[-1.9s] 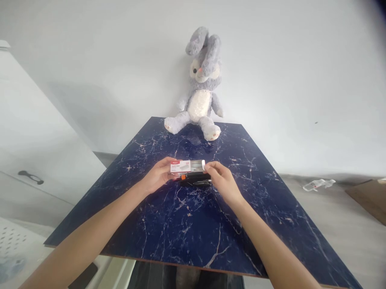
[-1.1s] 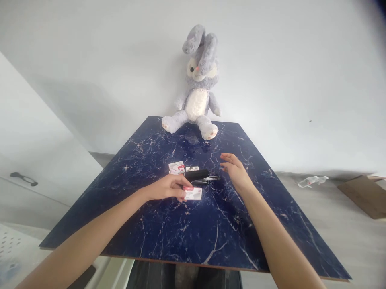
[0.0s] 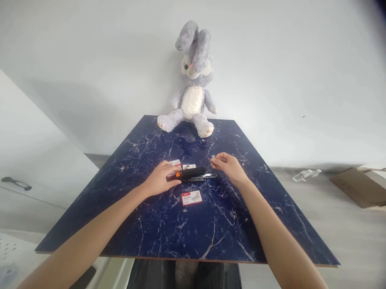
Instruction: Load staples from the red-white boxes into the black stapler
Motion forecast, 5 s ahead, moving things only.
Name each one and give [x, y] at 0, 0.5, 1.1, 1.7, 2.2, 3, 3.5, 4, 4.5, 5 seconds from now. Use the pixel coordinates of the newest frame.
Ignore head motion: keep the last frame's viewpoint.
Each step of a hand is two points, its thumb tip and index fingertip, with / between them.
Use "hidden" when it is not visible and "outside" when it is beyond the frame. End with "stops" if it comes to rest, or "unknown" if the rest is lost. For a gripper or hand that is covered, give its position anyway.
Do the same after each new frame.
red-white staple box: [191, 197] [191, 197] [191, 197] [191, 197] [191, 197] [191, 197] [196, 211] [177, 182] [186, 179] [189, 179]
red-white staple box: [174, 162] [174, 162] [174, 162] [174, 162] [174, 162] [176, 163] [172, 174] [170, 179] [184, 185] [186, 185]
red-white staple box: [177, 168] hidden hidden hidden hidden [176, 170] [179, 181] hidden hidden hidden
strip of metal staples: [212, 158] [206, 175] [205, 175] [205, 176] hidden hidden hidden hidden hidden hidden
left hand: [180, 182]/[182, 170] [180, 181]/[182, 171] [180, 181]/[182, 171] [180, 182]/[183, 170] [181, 182]/[183, 169] [176, 176]/[178, 163] [173, 190]/[179, 174] [174, 182]/[176, 169] [187, 192]/[190, 169] [185, 179]/[188, 170]
right hand: [212, 159]/[216, 161] [209, 175]/[208, 176] [209, 177]/[207, 177] [213, 175]/[210, 176] [209, 183]/[204, 159] [210, 177]/[216, 180] [200, 215]/[201, 208] [179, 184]/[179, 175] [198, 172]/[198, 171] [198, 172]/[198, 172]

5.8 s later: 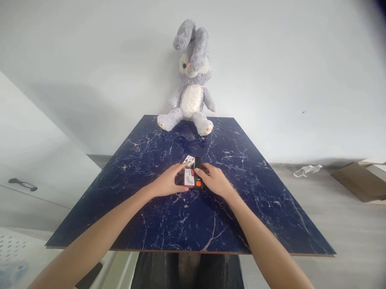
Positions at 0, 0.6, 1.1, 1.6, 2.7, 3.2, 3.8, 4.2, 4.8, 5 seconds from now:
black stapler with orange tab: [198, 173] [199, 173] [199, 172] [203, 171] [255, 158] stops
red-white staple box: [189, 177] [190, 174] [189, 173] [193, 173] [245, 159] stops
red-white staple box: hidden hidden [189, 181] [193, 182] [247, 165] stops
small white box with black print: [189, 161] [189, 161] [190, 162] [193, 162] [240, 150] stops
left hand: [188, 189]/[190, 162] [189, 188]/[191, 162] [183, 163]/[191, 162] [191, 189]/[189, 160] [183, 162]/[182, 153] [178, 166]/[178, 161] stops
right hand: [198, 169]/[198, 170] [198, 169]/[198, 169] [198, 169]/[198, 170] [202, 166]/[202, 169] [216, 162]/[211, 154] [210, 168]/[204, 167] [209, 170]/[204, 168] [209, 171]/[205, 170] stops

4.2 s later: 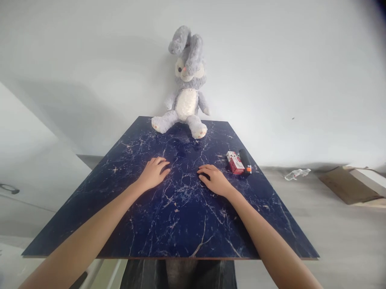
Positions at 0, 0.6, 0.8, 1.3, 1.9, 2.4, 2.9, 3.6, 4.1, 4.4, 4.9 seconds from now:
black stapler with orange tab: [245, 162] [245, 162] [245, 162] [244, 157] [172, 154] [140, 153] [142, 152] [140, 155] stops
red-white staple box: [236, 163] [236, 163] [236, 163] [234, 163] [164, 160] [129, 155] [128, 155] [119, 148] [127, 150] [130, 151] [134, 155]
red-white staple box: [238, 169] [238, 169] [238, 169] [235, 169] [162, 167] hidden hidden [114, 161] stops
red-white staple box: [238, 173] [238, 173] [238, 173] [235, 172] [164, 170] hidden hidden [127, 165] stops
small white box with black print: [232, 155] [232, 155] [232, 155] [230, 155] [165, 151] [139, 147] stops
strip of metal staples: hidden hidden hidden hidden hidden hidden [156, 145] [157, 143] [156, 132] [145, 139] hidden
left hand: [170, 169]/[171, 164] [169, 169]/[171, 164] [170, 170]/[171, 164] [152, 164]/[155, 160] [145, 162]/[147, 154] [133, 157]/[130, 149] [132, 158]/[131, 151] [118, 153]/[120, 143] [124, 151]/[127, 145] [127, 152]/[131, 147] [129, 158]/[133, 149]
right hand: [201, 175]/[197, 173] [201, 176]/[197, 173] [201, 177]/[196, 175] [238, 157]/[241, 162] [166, 153]/[173, 154] [153, 140]/[152, 147] [159, 144]/[155, 143] [159, 142]/[157, 142] [157, 128]/[160, 128] [144, 143]/[143, 139] [143, 147]/[146, 142]

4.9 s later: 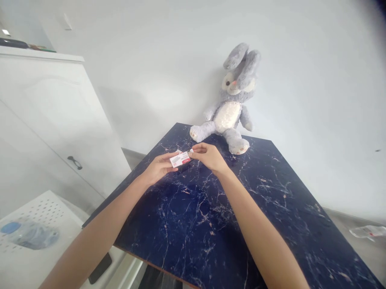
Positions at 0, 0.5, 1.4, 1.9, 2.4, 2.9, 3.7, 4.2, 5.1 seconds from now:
red-white staple box: [180, 159] [181, 155] [160, 157] hidden hidden hidden [162, 154] stops
left hand: [176, 162]/[179, 153] [176, 159]/[179, 150] [164, 154]/[163, 153] [167, 158]/[166, 153] [177, 169]/[179, 154] [168, 163]/[170, 157] [160, 158]/[159, 157] [208, 187]/[210, 180] [205, 187]/[209, 181]
right hand: [190, 153]/[192, 148] [192, 147]/[193, 146] [192, 157]/[193, 150] [178, 163]/[193, 145] [179, 159]/[188, 147] [196, 148]/[199, 146] [200, 165]/[196, 163] [233, 183]/[236, 175] [232, 183]/[234, 176]

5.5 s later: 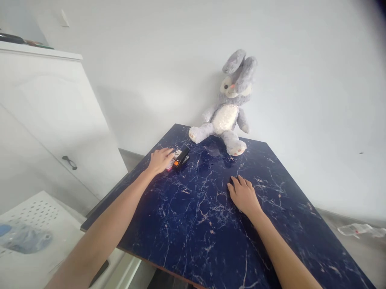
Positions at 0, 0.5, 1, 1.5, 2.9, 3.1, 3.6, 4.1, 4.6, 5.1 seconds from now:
black stapler with orange tab: [182, 158] [202, 178] [209, 184] [214, 191] hidden [224, 195] stops
red-white staple box: [160, 156] [160, 156] [186, 167] hidden [197, 169] stops
red-white staple box: [162, 161] [162, 161] [162, 161] [195, 180] [215, 188] [217, 185] [215, 186] [216, 188] [214, 186] [217, 190]
red-white staple box: [171, 165] [181, 174] [197, 188] stops
small white box with black print: [177, 153] [202, 170] [214, 179] stops
left hand: [172, 153]/[174, 150] [198, 171]/[205, 171] [186, 169]/[189, 166] [196, 182]/[199, 179] [204, 189]/[211, 179] [204, 181]/[209, 176] [205, 185]/[210, 177] [206, 188]/[208, 181] [204, 180]/[207, 174] [212, 197]/[219, 178]
right hand: [230, 184]/[232, 177] [230, 184]/[231, 176] [214, 193]/[217, 172] [221, 199]/[218, 183] [221, 187]/[219, 182] [224, 184]/[221, 181] [223, 185]/[221, 182] [220, 188]/[219, 185] [219, 188]/[219, 187] [215, 191]/[217, 182]

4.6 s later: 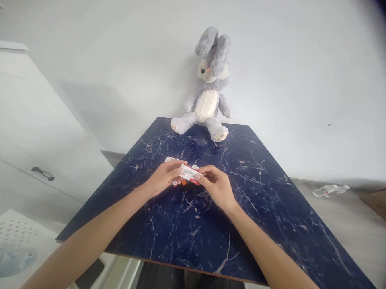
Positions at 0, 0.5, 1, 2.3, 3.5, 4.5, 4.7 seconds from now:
black stapler with orange tab: [188, 183] [188, 183] [188, 183] [188, 183] [188, 183] [201, 177] [203, 176]
red-white staple box: [191, 174] [192, 178] [193, 177] [183, 163] [186, 163] hidden hidden
strip of metal staples: hidden hidden hidden [219, 159] [211, 162] [218, 169] [217, 173]
left hand: [183, 170]/[187, 164] [190, 185]/[196, 166] [187, 174]/[189, 171] [175, 161]/[177, 158] [181, 164]/[182, 160] [187, 186]/[190, 176] [187, 181]/[188, 174]
right hand: [196, 176]/[198, 175] [194, 180]/[196, 171] [196, 175]/[199, 171] [221, 161]/[221, 161] [211, 167]/[208, 162] [221, 169]/[218, 170] [222, 170]/[220, 170]

